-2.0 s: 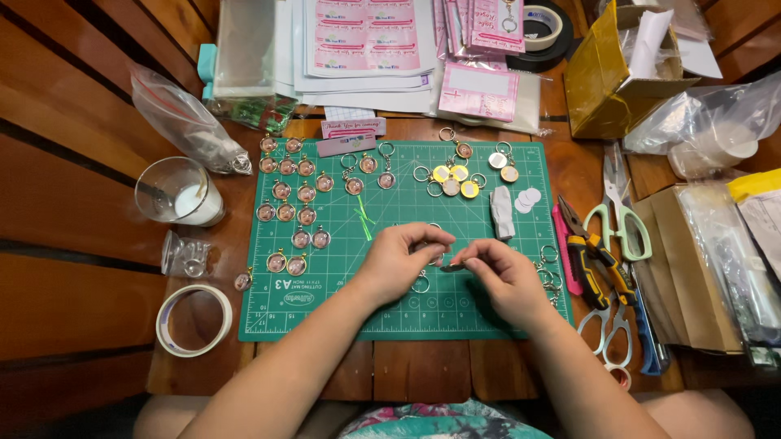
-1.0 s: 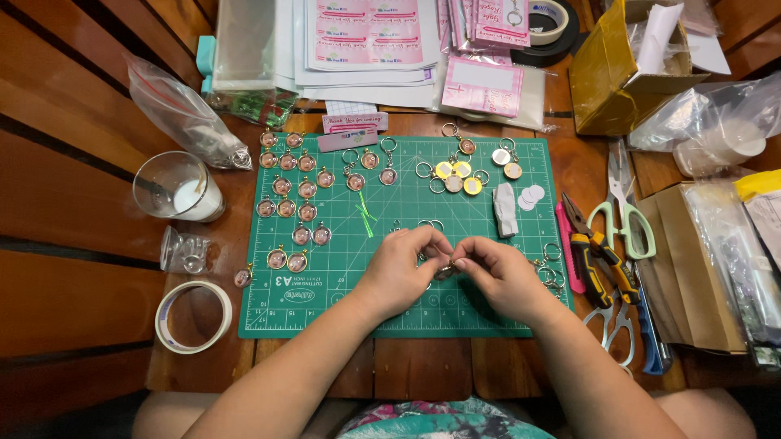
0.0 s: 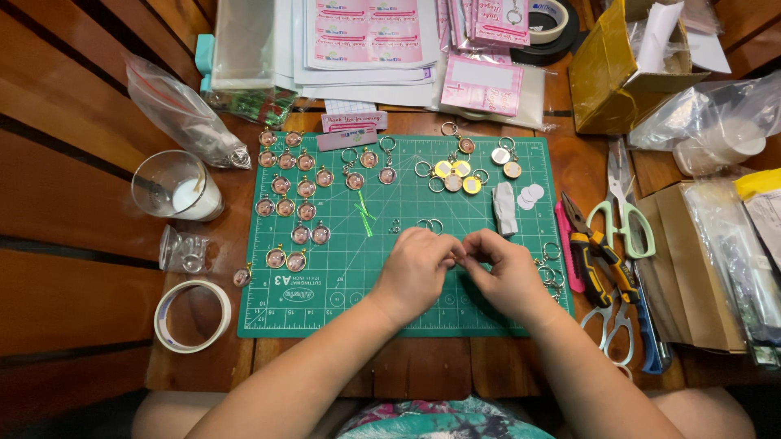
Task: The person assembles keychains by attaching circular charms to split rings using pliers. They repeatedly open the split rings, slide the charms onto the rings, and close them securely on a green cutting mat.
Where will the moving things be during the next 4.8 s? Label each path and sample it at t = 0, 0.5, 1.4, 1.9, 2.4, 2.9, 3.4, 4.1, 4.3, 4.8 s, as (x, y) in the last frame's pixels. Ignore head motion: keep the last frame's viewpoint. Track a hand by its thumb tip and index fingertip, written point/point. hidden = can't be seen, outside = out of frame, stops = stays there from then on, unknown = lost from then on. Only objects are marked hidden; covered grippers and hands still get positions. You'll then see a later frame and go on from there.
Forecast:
photo charm keychain with split ring: hidden hidden (446, 245) (457, 230) (454, 228) (456, 230) (449, 231) (453, 241) (458, 241) (449, 228)
left hand: (458, 258)/(460, 258) (455, 247)/(460, 245) (461, 249)/(457, 238) (458, 233)/(455, 226) (457, 226)/(456, 225) (453, 231)/(460, 215) (452, 241)/(456, 215) (447, 236)/(457, 228) (459, 229)/(457, 227) (461, 236)/(459, 218)
right hand: (465, 260)/(461, 253) (466, 245)/(462, 235) (470, 240)/(464, 239) (470, 225)/(464, 224) (465, 224)/(462, 216) (469, 229)/(468, 231) (474, 231)/(480, 229) (468, 242)/(475, 242) (466, 238)/(473, 237) (472, 232)/(474, 233)

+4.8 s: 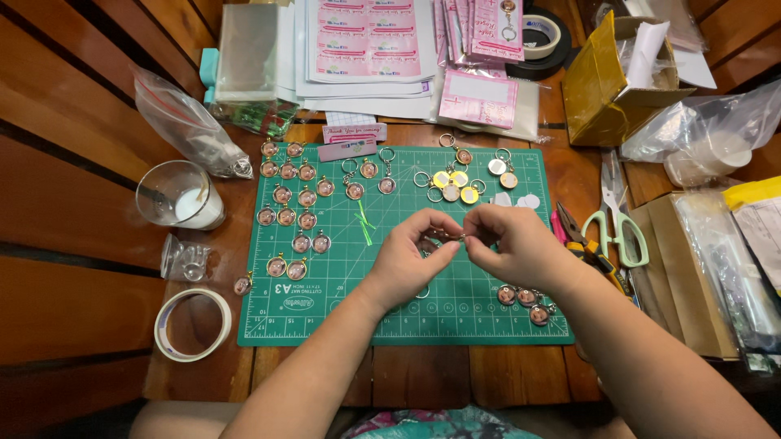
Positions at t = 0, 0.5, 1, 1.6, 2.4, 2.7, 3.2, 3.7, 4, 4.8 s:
yellow and black pliers: (586, 252) (586, 252) (586, 252) (586, 252) (589, 253) (585, 252) (611, 233) (523, 234) (508, 234) (512, 233)
photo charm keychain with split ring: (447, 237) (451, 235) (455, 234) (454, 228) (440, 226) (437, 217) stops
left hand: (459, 245)/(457, 227) (464, 242)/(462, 225) (466, 234)/(465, 232) (456, 226)/(460, 227) (439, 223)/(441, 218) (437, 214)/(439, 209) (441, 217)/(444, 211) (440, 211)/(440, 207) stops
right hand: (470, 241)/(472, 242) (473, 232)/(475, 233) (476, 233)/(478, 238) (469, 227)/(468, 230) (579, 272)/(599, 258) (570, 272)/(589, 262) (599, 244)/(588, 231) (493, 259)/(503, 265) (495, 264)/(504, 259) (495, 260)/(516, 256)

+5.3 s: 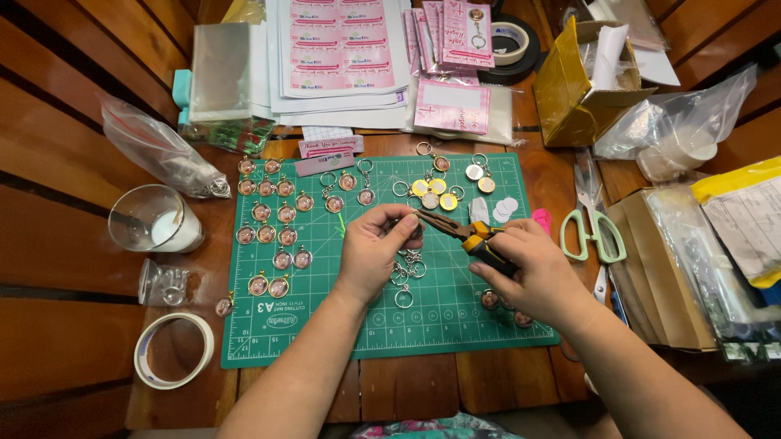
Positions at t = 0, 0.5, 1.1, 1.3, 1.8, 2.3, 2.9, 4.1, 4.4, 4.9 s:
yellow and black pliers: (476, 241) (477, 239) (480, 238) (482, 236) (486, 236) (487, 237) (490, 235) (491, 238) (491, 239) (533, 229)
right hand: (475, 265)/(491, 256) (476, 259)/(487, 246) (483, 252)/(490, 252) (480, 255)/(491, 250) (482, 255)/(497, 250) (481, 259)/(498, 255) (486, 254)/(503, 246) (487, 259)/(503, 250) (488, 261)/(504, 255) (525, 258)/(527, 251)

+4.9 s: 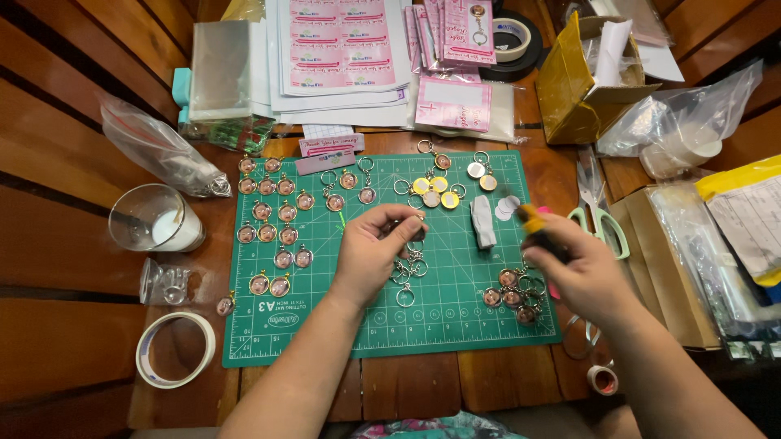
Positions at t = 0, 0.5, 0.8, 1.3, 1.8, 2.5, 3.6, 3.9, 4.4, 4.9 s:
yellow and black pliers: (535, 226) (576, 230) (532, 231) (618, 253) (632, 254) (619, 247) (595, 252) (587, 254) stops
photo charm keychain with split ring: (417, 224) (450, 252) (461, 262) (516, 263) (570, 265) (543, 286) stops
left hand: (419, 219)/(420, 213) (456, 253)/(459, 235) (477, 276)/(478, 253) (464, 305)/(465, 259) (565, 273)/(560, 270) (507, 284)/(501, 278) (281, 247)/(281, 244) (302, 259)/(304, 258) stops
right hand: (526, 255)/(528, 247) (543, 250)/(553, 251) (502, 261)/(510, 244) (589, 272)/(603, 278) (602, 274)/(595, 272) (614, 261)/(606, 277) (555, 229)/(566, 221) (394, 240)/(374, 240) (383, 244)/(379, 248) (396, 219)/(382, 214)

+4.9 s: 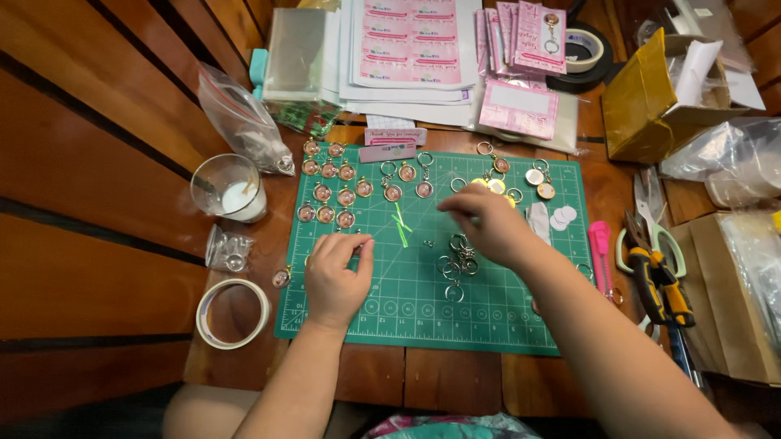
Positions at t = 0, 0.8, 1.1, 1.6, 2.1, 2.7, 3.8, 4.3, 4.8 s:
silver split ring with chain: (454, 291) (463, 290) (466, 290) (506, 256) (502, 264) (501, 264) (483, 270) stops
left hand: (368, 241)/(371, 240) (453, 284)/(455, 292) (467, 283)/(463, 278) (504, 254)/(498, 253) (501, 267)/(499, 260) (498, 252)/(512, 260) (491, 252)/(492, 246) (491, 256)/(492, 252) (488, 261)/(493, 256)
right hand: (456, 214)/(442, 207) (569, 269)/(567, 260) (563, 273)/(563, 264) (521, 264)/(520, 258) (523, 256)/(521, 249) (512, 258)/(510, 256) (500, 251)/(500, 242) (499, 257)/(498, 247) (497, 260)/(496, 249)

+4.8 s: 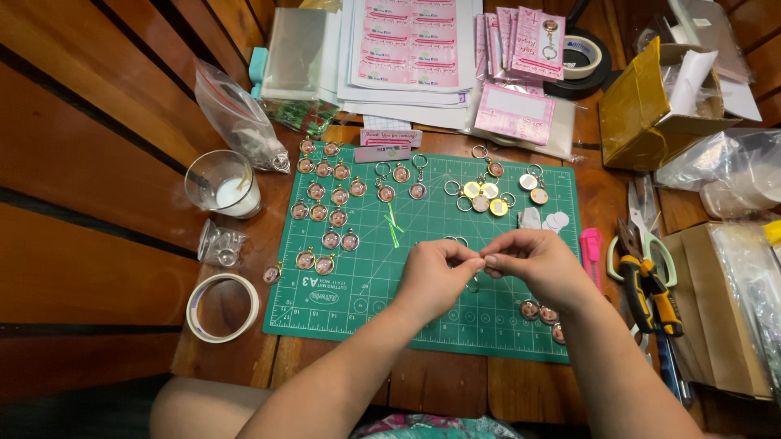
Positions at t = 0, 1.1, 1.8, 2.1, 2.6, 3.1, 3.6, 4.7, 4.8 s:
silver split ring with chain: (475, 273) (484, 253) (500, 252) (508, 251) (511, 266) (510, 266) (469, 260) (476, 253) (476, 254)
round photo charm: (338, 218) (338, 218) (338, 218) (338, 218) (338, 218) (340, 214) (459, 255) (469, 248) (469, 251)
left hand: (477, 263)/(482, 259) (480, 247)/(483, 245) (494, 258)/(498, 252) (359, 207)/(355, 198) (339, 222)/(329, 212) (349, 217)/(343, 213) (456, 251)/(465, 239) (465, 243)/(471, 231) (467, 245)/(471, 233)
right hand: (486, 263)/(485, 251) (488, 249)/(488, 234) (504, 248)/(500, 243) (524, 245)/(528, 241) (532, 256)/(536, 253) (519, 260)/(522, 256) (479, 254)/(481, 248) (481, 245)/(483, 239) (483, 249)/(482, 243)

